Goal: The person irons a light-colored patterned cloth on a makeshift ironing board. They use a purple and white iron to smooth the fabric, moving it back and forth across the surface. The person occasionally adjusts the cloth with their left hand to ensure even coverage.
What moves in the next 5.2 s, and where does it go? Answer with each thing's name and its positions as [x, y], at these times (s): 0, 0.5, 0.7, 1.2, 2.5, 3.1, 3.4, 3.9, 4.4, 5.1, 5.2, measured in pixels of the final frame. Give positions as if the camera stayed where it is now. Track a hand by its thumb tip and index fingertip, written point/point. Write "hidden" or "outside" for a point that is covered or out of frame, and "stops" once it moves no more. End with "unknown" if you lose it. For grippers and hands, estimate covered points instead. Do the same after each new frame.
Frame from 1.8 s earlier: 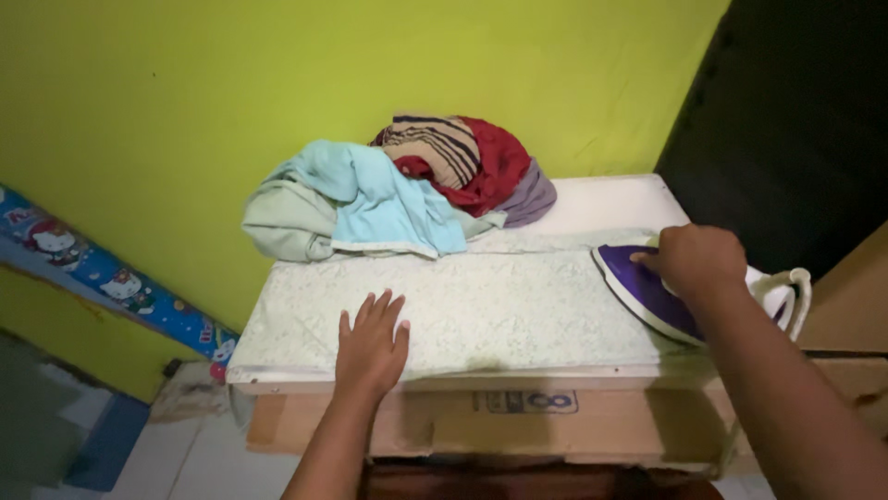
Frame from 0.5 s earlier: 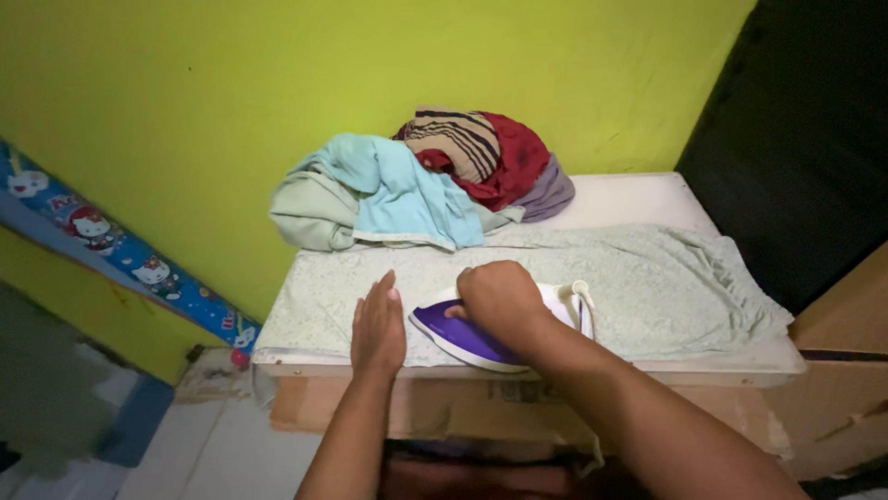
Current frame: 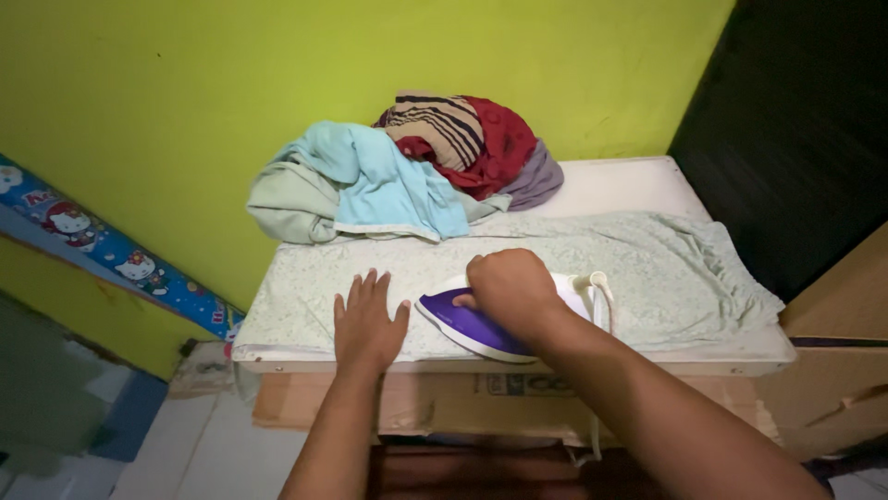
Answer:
purple and white iron: [508, 315] [529, 316] [539, 313] [550, 318] [609, 319] [635, 318] [656, 313] [674, 301] [706, 316] [743, 295] [758, 285]
light patterned cloth pants: [520, 289] [520, 289] [520, 289] [520, 289] [520, 289] [520, 289] [520, 289] [520, 289] [520, 289] [511, 309] [515, 304]
left hand: [405, 305]/[384, 274] [427, 302]/[422, 266] [429, 302]/[422, 272] [426, 303]/[419, 273] [426, 304]/[418, 273] [427, 304]/[419, 274] [428, 303]/[419, 272] [434, 304]/[425, 272] [468, 313]/[452, 278] [541, 291]/[545, 291] [538, 292]/[545, 287]
right hand: [458, 307]/[489, 286] [482, 303]/[514, 284] [491, 301]/[524, 284] [499, 304]/[536, 284] [553, 303]/[596, 285] [578, 294]/[622, 284] [597, 285]/[640, 281] [624, 266]/[666, 276] [653, 281]/[700, 290] [696, 250]/[771, 271] [713, 243]/[797, 265]

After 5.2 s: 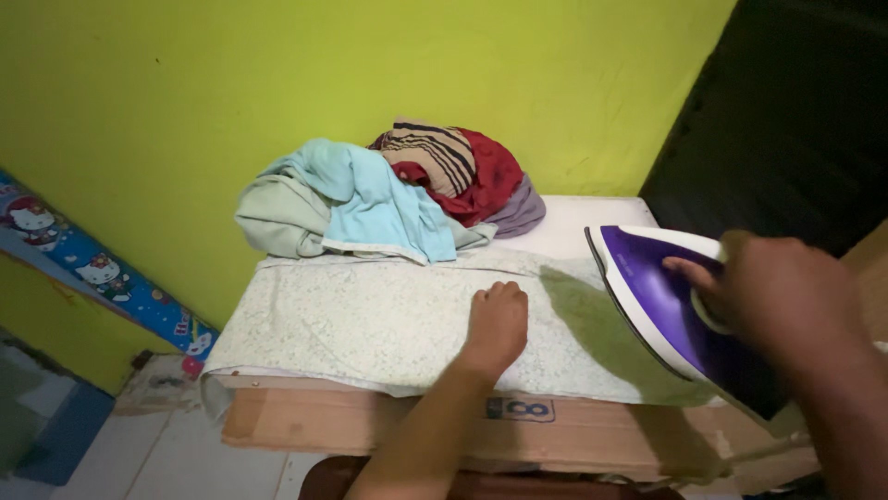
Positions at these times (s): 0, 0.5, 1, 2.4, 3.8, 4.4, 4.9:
purple and white iron: [710, 314] [744, 279] [652, 328] [569, 330] [569, 330] [570, 326] [620, 311]
light patterned cloth pants: [493, 324] [518, 322] [523, 327] [518, 334] [498, 329] [506, 325] [506, 325]
left hand: [514, 317]/[520, 312] [661, 281]/[668, 273] [434, 290]/[426, 282] [347, 297]/[362, 333] [290, 292]/[279, 271] [359, 331]/[340, 309] [342, 333]/[331, 305]
right hand: [671, 274]/[742, 296] [725, 241]/[806, 245] [617, 294]/[670, 286] [401, 320]/[396, 313] [315, 422]/[318, 408] [532, 302]/[568, 292] [582, 283]/[631, 279]

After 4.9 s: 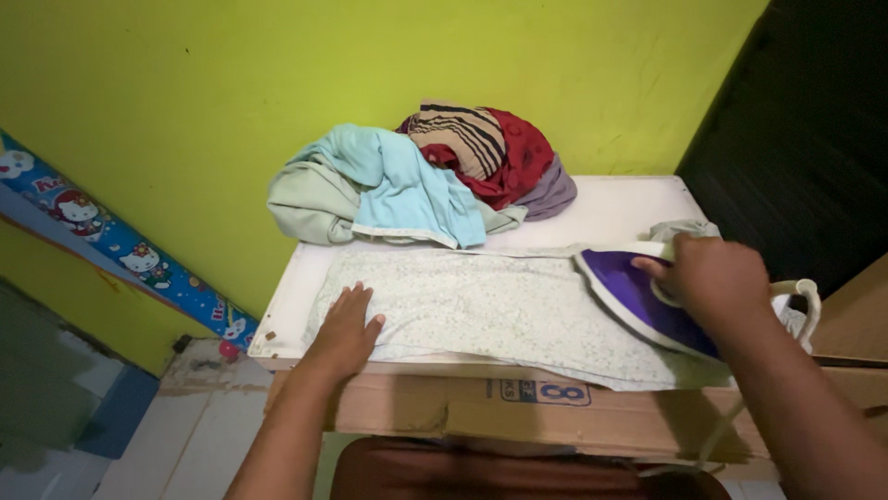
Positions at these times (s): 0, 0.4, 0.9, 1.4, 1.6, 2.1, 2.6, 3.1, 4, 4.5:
purple and white iron: [674, 299] [688, 297] stops
light patterned cloth pants: [548, 311] [548, 311] [559, 306] [558, 307] [562, 308] [564, 309] [562, 311] [564, 313] [574, 305] [574, 305]
left hand: [380, 318]/[367, 289] [364, 352]/[373, 306] [370, 325]/[367, 318] [354, 356]/[361, 303] [342, 356]/[352, 308] [328, 280]/[327, 267] [307, 327]/[310, 330] [345, 326]/[333, 301] [369, 303]/[362, 274] [416, 305]/[397, 271]
right hand: [634, 268]/[687, 264] [651, 264]/[694, 249] [588, 357]/[587, 348] [593, 344]/[598, 342] [591, 363]/[591, 351] [606, 358]/[601, 344] [612, 368]/[608, 348] [616, 372]/[612, 341] [650, 328]/[655, 312] [662, 264]/[710, 268]

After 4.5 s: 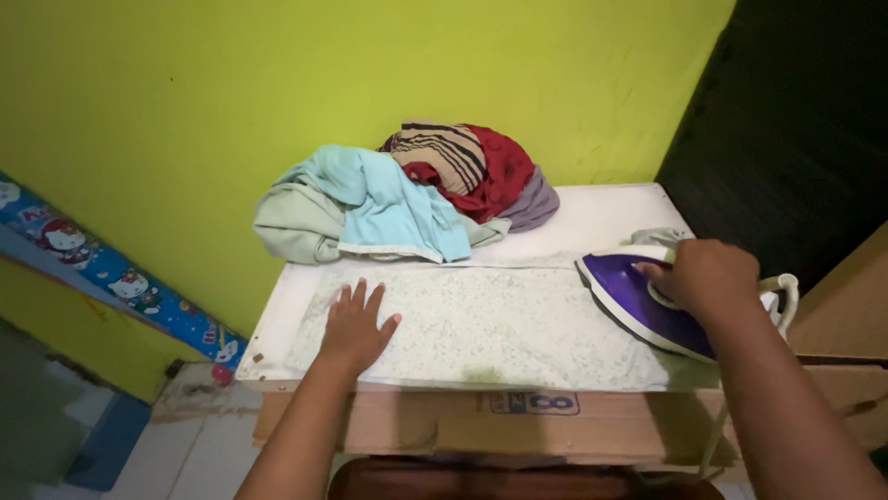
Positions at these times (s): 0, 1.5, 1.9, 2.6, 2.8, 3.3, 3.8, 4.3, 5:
purple and white iron: [670, 303] [464, 323] [471, 321] [471, 321] [471, 321] [467, 316] [472, 319] stops
light patterned cloth pants: [534, 324] [534, 324] [534, 324] [535, 302] stops
left hand: [398, 320]/[378, 286] [351, 312]/[360, 285] [363, 313]/[363, 284] [374, 312]/[367, 280] [374, 311]/[367, 279] [363, 307]/[365, 278] stops
right hand: [637, 272]/[684, 276] [421, 293]/[450, 265] [563, 278]/[575, 265] [571, 288]/[586, 256] [579, 274]/[588, 259] [395, 282]/[436, 264] [410, 303]/[454, 291] [414, 332]/[457, 302] [412, 317]/[457, 298]

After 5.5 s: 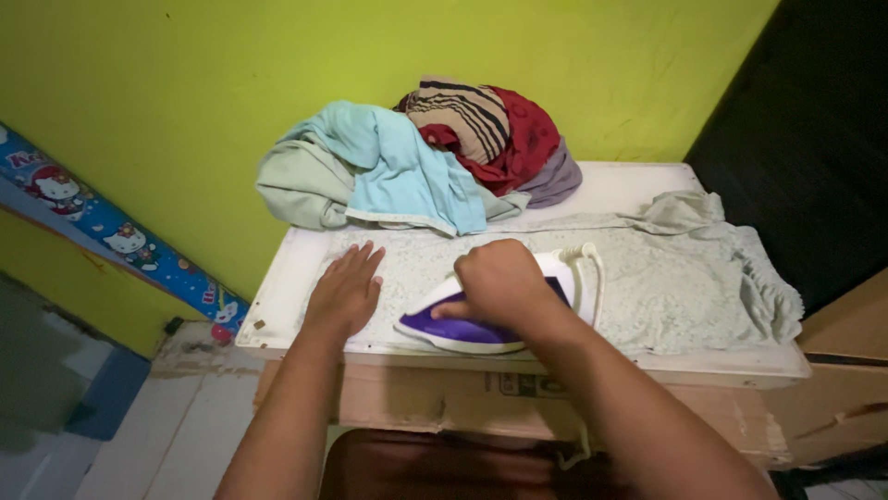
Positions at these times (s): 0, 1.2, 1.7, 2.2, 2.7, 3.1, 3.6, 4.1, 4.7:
purple and white iron: [493, 306] [502, 311] [534, 311] [569, 307] [605, 307] [627, 306] [631, 306] [632, 311] [514, 285]
left hand: [377, 281]/[379, 251] [392, 281]/[397, 253] [392, 280]/[397, 253] [393, 281]/[399, 254] [395, 282]/[399, 254] [396, 281]/[401, 254] [395, 283]/[399, 256] [412, 292]/[402, 257] [407, 296]/[395, 258]
right hand: [439, 322]/[482, 288] [445, 308]/[493, 288] [475, 303]/[526, 287] [512, 297]/[566, 284] [546, 292]/[603, 282] [570, 291]/[629, 281] [573, 293]/[631, 280] [571, 300]/[632, 287] [453, 279]/[501, 260]

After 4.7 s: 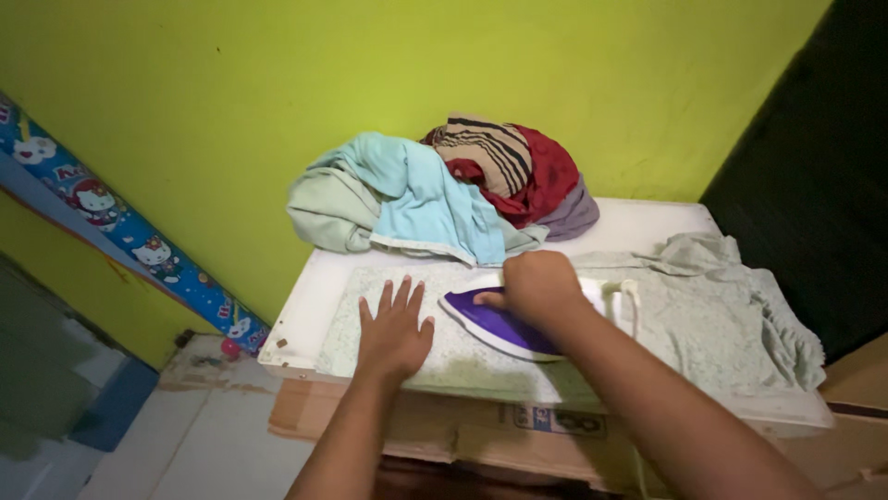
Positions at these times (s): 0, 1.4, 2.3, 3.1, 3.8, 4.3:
purple and white iron: [534, 315] [536, 299] [572, 307] [614, 318] [650, 329] [650, 309]
left hand: [429, 321]/[419, 283] [444, 327]/[416, 284] stops
right hand: [477, 307]/[525, 291] [485, 277]/[525, 270] [517, 282]/[562, 280] [558, 290]/[606, 289] [595, 296]/[646, 302] [602, 269]/[646, 273]

